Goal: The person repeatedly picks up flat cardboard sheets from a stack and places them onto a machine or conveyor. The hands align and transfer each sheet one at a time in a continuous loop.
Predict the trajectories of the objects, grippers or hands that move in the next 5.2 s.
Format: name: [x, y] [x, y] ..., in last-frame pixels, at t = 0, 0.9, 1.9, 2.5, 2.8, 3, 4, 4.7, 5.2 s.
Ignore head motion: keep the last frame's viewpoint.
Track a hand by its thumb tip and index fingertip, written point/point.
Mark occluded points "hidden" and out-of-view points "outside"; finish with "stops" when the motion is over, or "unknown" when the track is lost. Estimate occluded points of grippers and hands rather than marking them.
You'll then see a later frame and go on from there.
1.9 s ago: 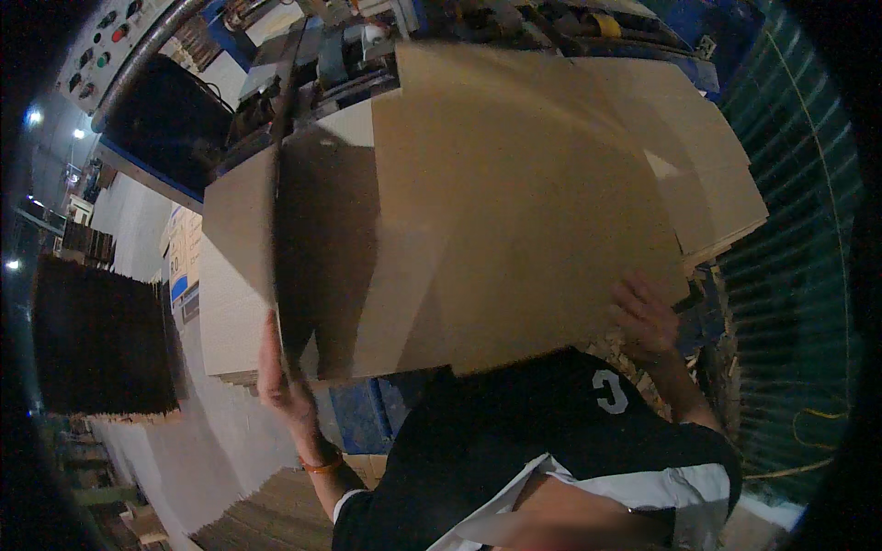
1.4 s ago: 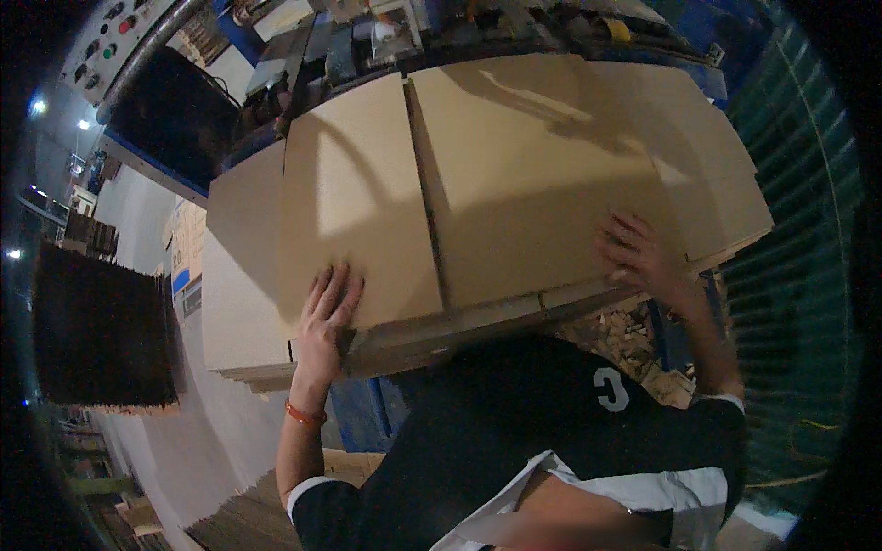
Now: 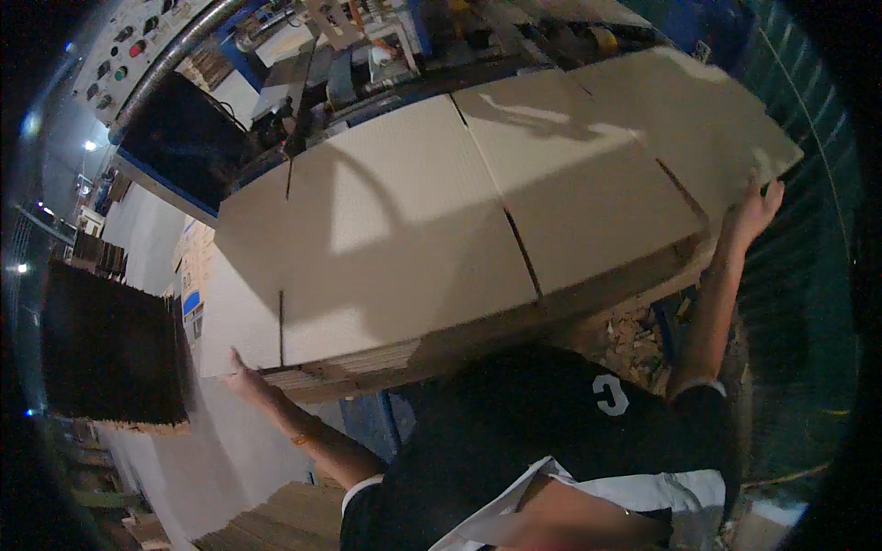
slotted cardboard sheet: [469, 207] [476, 221] [507, 214] [515, 207] [508, 203] [504, 203] [432, 140] [433, 37] hidden
slotted cardboard sheet: hidden [699, 154] [699, 154] [699, 154] [699, 154] [699, 154] [699, 154] [454, 216] [469, 211]
left hand: [230, 350]/[226, 352] [364, 338]/[375, 301] [401, 232]/[410, 226] [448, 230]/[446, 240] [446, 225]/[442, 231] [452, 314]/[437, 274] [362, 209]/[367, 173] [256, 348]/[235, 374] [227, 354]/[221, 361]
right hand: [751, 175]/[761, 168] [619, 306]/[603, 279] [595, 130]/[595, 137] [597, 115]/[582, 127] [599, 121]/[589, 127] [606, 129]/[606, 117] [588, 180]/[576, 137] [713, 224]/[729, 215] [757, 153]/[762, 146]

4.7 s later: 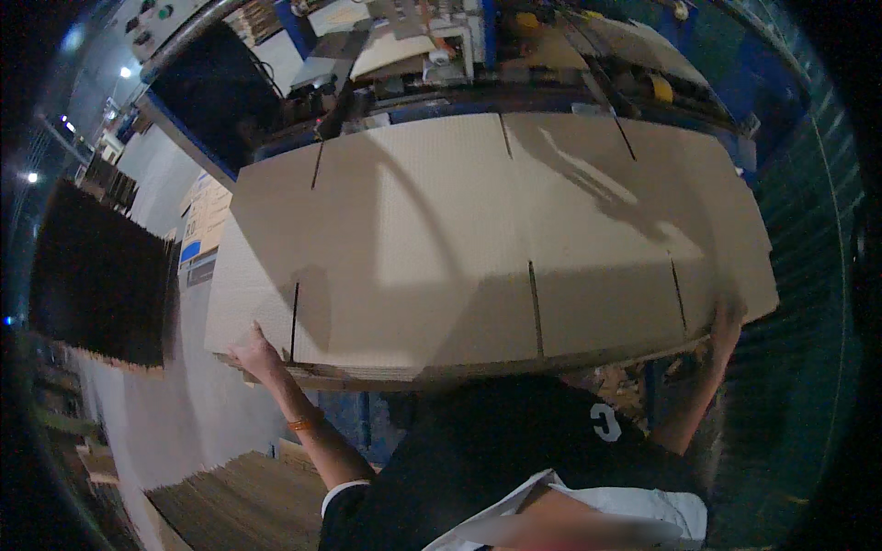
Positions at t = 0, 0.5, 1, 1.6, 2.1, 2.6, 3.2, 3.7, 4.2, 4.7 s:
slotted cardboard sheet: [475, 237] [496, 242] [489, 275] [495, 234] [482, 103] [455, 38] hidden hidden hidden hidden
slotted cardboard sheet: hidden hidden [737, 273] [737, 273] [737, 273] [737, 273] [504, 245] [496, 266] [494, 204] [488, 131]
left hand: [247, 322]/[221, 342] [217, 323]/[209, 326] [232, 318]/[231, 309] [355, 329]/[376, 301] [336, 175]/[324, 139] [246, 330]/[225, 335] [198, 311]/[201, 301] [338, 356]/[346, 333] [354, 301]/[369, 261] [360, 167]/[371, 137]
right hand: [722, 301]/[739, 295] [782, 246]/[789, 239] [644, 374]/[641, 360] [598, 340]/[589, 302] [566, 178]/[570, 137] [712, 300]/[731, 292] [773, 273]/[779, 264] [604, 375]/[593, 363] [617, 291]/[613, 257] [593, 180]/[590, 157]

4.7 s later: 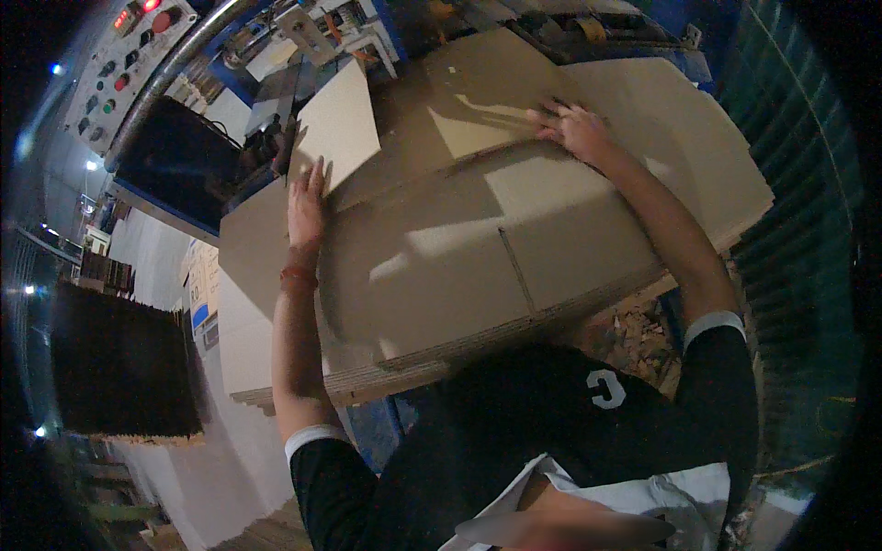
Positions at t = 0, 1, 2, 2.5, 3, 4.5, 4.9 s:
slotted cardboard sheet: [462, 234] [461, 226] [464, 232] [435, 147] [422, 129] hidden hidden
slotted cardboard sheet: hidden hidden [454, 264] [454, 264] [454, 264] [454, 264] [449, 211]
left hand: [320, 191]/[322, 160] [211, 354]/[196, 361] [372, 359]/[383, 324] [342, 249]/[341, 206] [345, 223]/[340, 191] [233, 372]/[225, 374] [220, 368]/[219, 365]
right hand: [542, 135]/[534, 114] [716, 186]/[731, 174] [613, 311]/[592, 295] [566, 191]/[551, 158] [540, 156]/[532, 125] [728, 183]/[739, 181] [764, 174]/[760, 166]

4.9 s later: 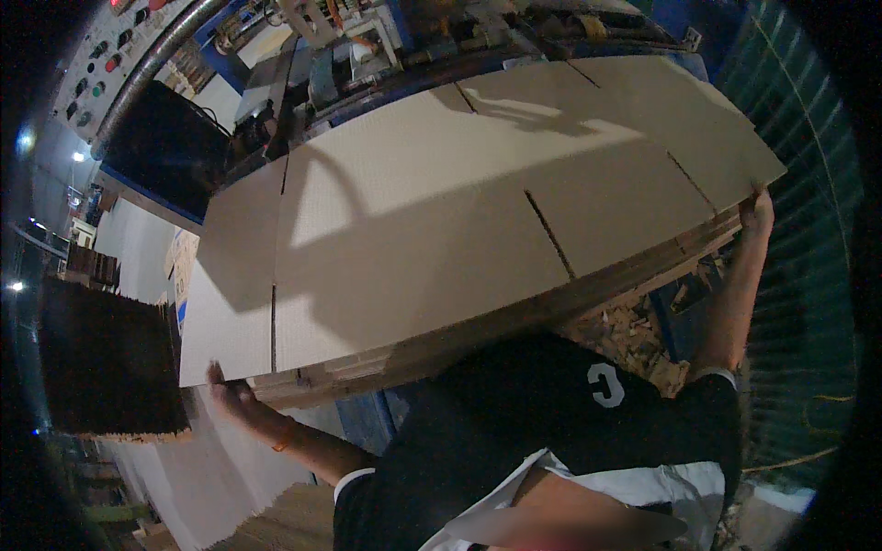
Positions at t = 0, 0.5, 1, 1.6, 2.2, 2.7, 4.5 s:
slotted cardboard sheet: [462, 200] [462, 228] [453, 202] [417, 85] hidden hidden hidden
slotted cardboard sheet: hidden [693, 156] [693, 156] [693, 156] [478, 199] [470, 221] [328, 62]
left hand: [208, 365]/[207, 361] [314, 360]/[293, 340] [355, 322]/[361, 288] [323, 164]/[317, 131] [259, 372]/[245, 374] [219, 375]/[217, 361] [237, 371]/[232, 369]
right hand: [760, 176]/[755, 168] [616, 317]/[607, 310] [600, 278]/[583, 239] [532, 132]/[524, 98] [705, 217]/[728, 207] [767, 199]/[774, 179] [700, 211]/[717, 194]

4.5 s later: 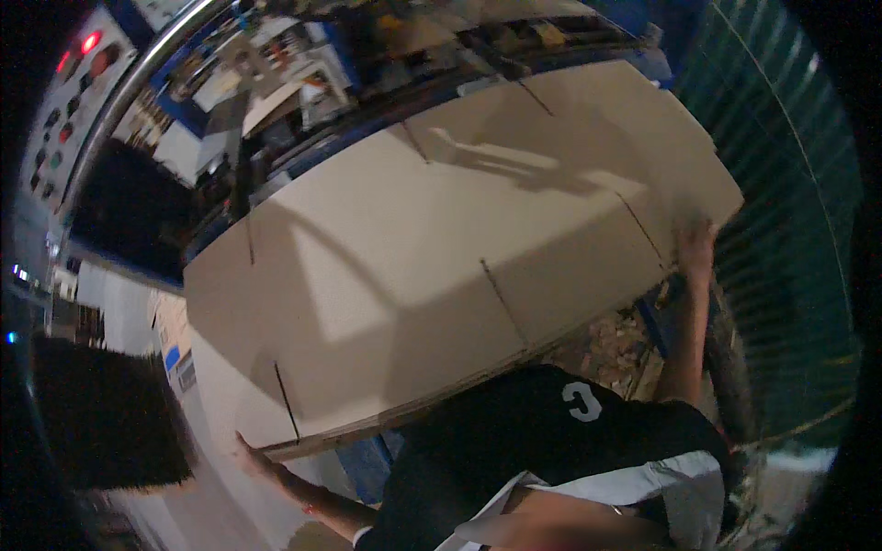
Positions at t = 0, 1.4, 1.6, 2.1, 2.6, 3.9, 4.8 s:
slotted cardboard sheet: [441, 248] [425, 267] [420, 257] [422, 249] [411, 245] [357, 99] hidden
slotted cardboard sheet: hidden [651, 172] [651, 172] [651, 172] [651, 172] [651, 172] [388, 285]
left hand: [231, 429]/[226, 426] [341, 392]/[347, 354] [332, 395]/[317, 347] [254, 285]/[258, 289] [274, 293]/[250, 282] [242, 325]/[208, 316] [187, 427]/[188, 420]
right hand: [676, 220]/[693, 200] [593, 309]/[568, 297] [604, 205]/[600, 184] [580, 146]/[587, 146] [578, 192]/[576, 148] [620, 197]/[625, 161] [716, 175]/[726, 174]

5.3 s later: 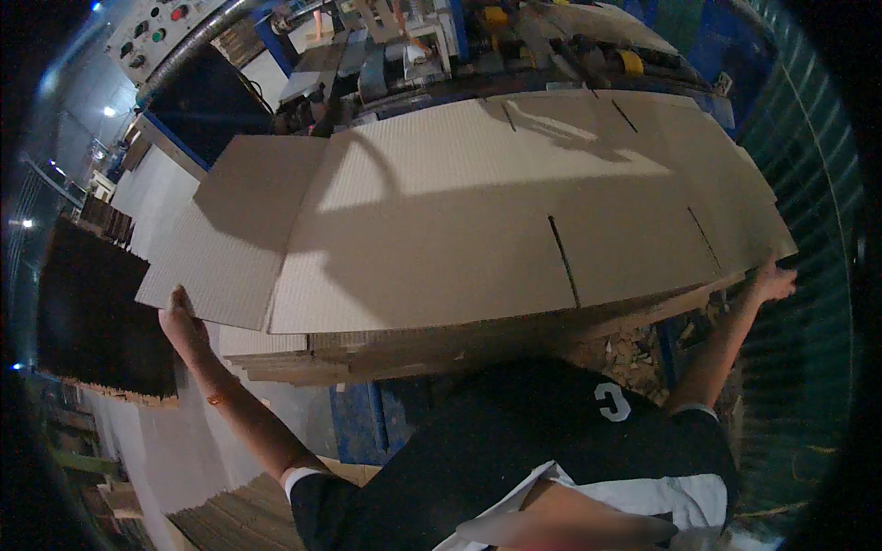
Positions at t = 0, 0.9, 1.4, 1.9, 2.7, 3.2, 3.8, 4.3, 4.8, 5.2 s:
slotted cardboard sheet: [462, 214] [504, 225] [478, 153] [471, 82] hidden hidden hidden hidden hidden hidden
slotted cardboard sheet: hidden [715, 199] [715, 199] [715, 199] [436, 219] [464, 215] [488, 237] [490, 190] [470, 126] [473, 105]
left hand: [180, 289]/[184, 288] [412, 335]/[435, 305] [365, 233]/[384, 197] [369, 175]/[351, 135] [238, 311]/[203, 322] [187, 289]/[184, 282] [397, 346]/[413, 318] [382, 294]/[399, 262] [377, 176]/[387, 143] [350, 210]/[330, 172]
right hand: [774, 255]/[790, 262] [615, 326]/[599, 305] [557, 237]/[543, 188] [575, 167]/[571, 140] [737, 211]/[737, 210] [763, 224]/[767, 223] [618, 329]/[603, 311] [620, 277]/[609, 223] [580, 170]/[572, 139] [616, 210]/[612, 171]

